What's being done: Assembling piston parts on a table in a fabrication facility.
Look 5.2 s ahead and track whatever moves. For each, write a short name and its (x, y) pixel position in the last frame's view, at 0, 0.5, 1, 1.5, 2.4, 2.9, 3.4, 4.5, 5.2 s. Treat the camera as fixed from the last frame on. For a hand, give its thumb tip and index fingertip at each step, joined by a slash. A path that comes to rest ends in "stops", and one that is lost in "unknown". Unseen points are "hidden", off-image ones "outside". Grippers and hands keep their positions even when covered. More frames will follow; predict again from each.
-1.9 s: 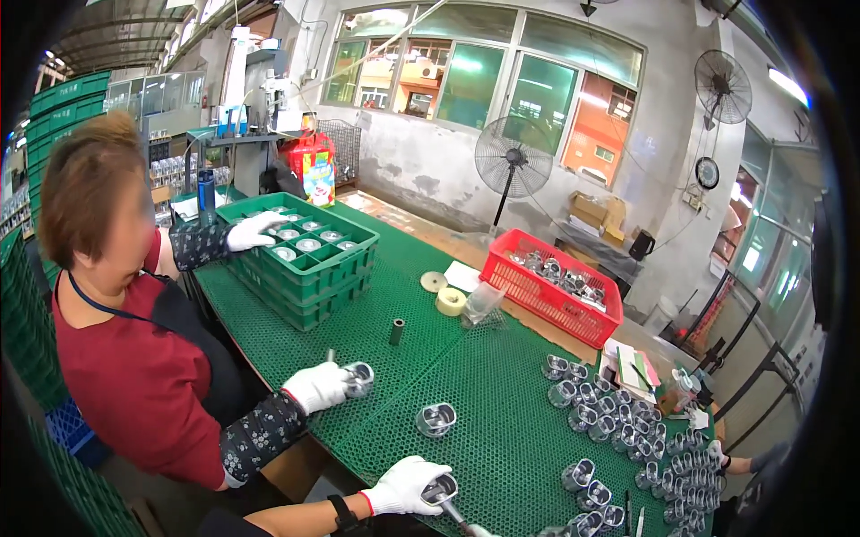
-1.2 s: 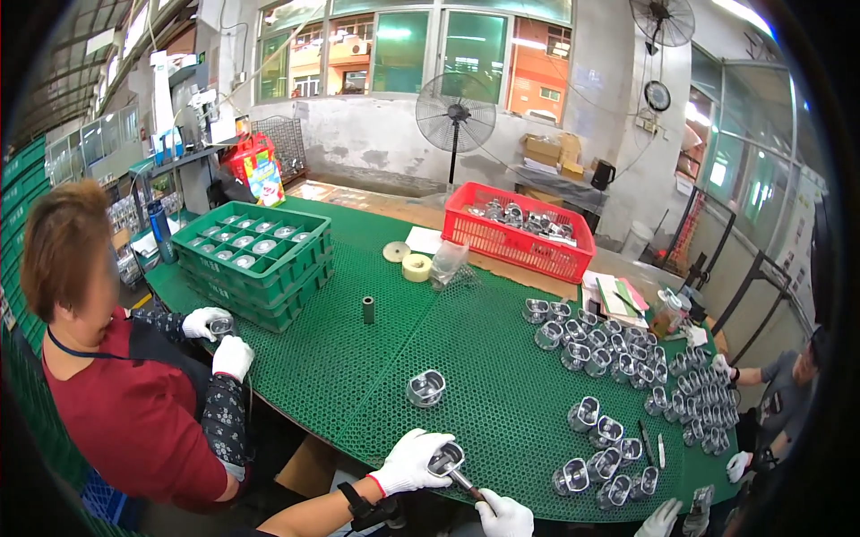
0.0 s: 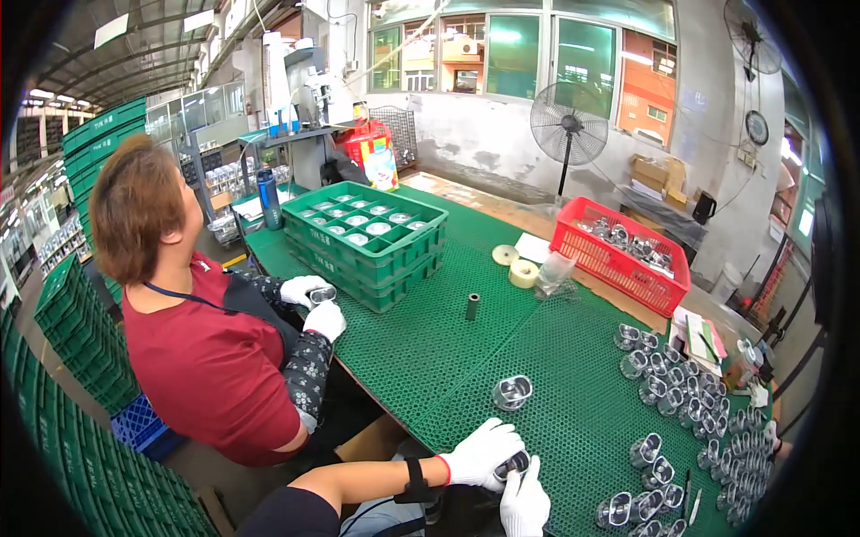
metal hand file with reddish-brown handle: (519, 473) (497, 500) (632, 506) (563, 459) (525, 495) (526, 494) (527, 502) (621, 494) (525, 485)
silver aluminium piston: (511, 465) (471, 477) (422, 338) (420, 334) (420, 334) hidden hidden hidden hidden
silver aluminium piston: (614, 510) (614, 510) (611, 503) (523, 461) (511, 462) (514, 461) (505, 454) (461, 364) (461, 359)
silver aluminium piston: hidden hidden hidden hidden hidden hidden hidden (604, 501) (519, 467)
left hand: (505, 481)/(517, 453) (491, 495)/(504, 468) (447, 364)/(446, 332) (516, 456)/(527, 431) (511, 484)/(524, 439) (508, 484)/(526, 445) (498, 478)/(514, 447) (460, 392)/(467, 349) (506, 452)/(515, 432)
right hand: (512, 479)/(530, 469) (493, 518)/(511, 504) (611, 517)/(620, 513) (537, 474)/(528, 469) (528, 517)/(537, 506) (527, 514)/(535, 503) (508, 486)/(516, 483) (606, 503)/(607, 502) (519, 497)/(525, 486)

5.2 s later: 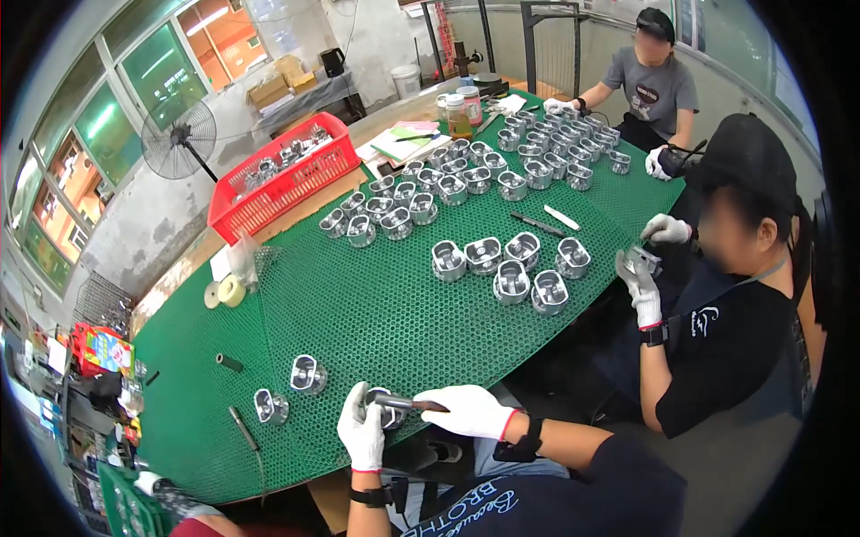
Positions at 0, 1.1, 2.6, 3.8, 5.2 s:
metal hand file with reddish-brown handle: (414, 404) (460, 400) (530, 284) (455, 393) (479, 388)
silver aluminium piston: (386, 408) (378, 408) (286, 430) (280, 435) (280, 435)
silver aluminium piston: (640, 262) (640, 262) (640, 262) (422, 390) (408, 399)
left hand: (375, 403)/(361, 385) (406, 422)/(368, 388) (310, 434)/(274, 416) (426, 405)/(389, 384) (423, 416)/(388, 384)
right hand: (423, 416)/(417, 403) (405, 417)/(415, 409) (520, 323)/(516, 316) (479, 403)/(466, 387) (495, 397)/(492, 385)

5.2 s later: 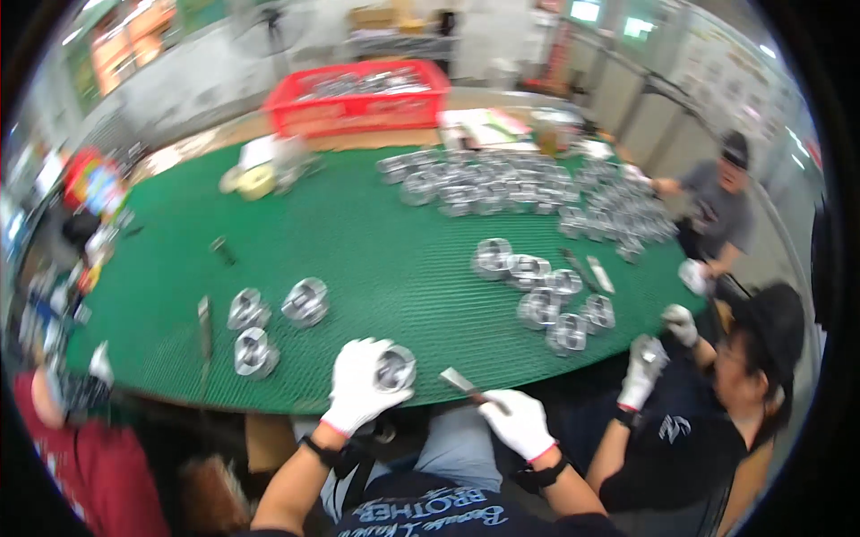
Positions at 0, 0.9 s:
metal hand file with reddish-brown handle: (470, 391) (444, 339)
silver aluminium piston: (392, 368) (359, 307)
left hand: (407, 393)/(391, 347) (369, 330)/(348, 313)
right hand: (481, 406)/(483, 393) (458, 361)/(457, 351)

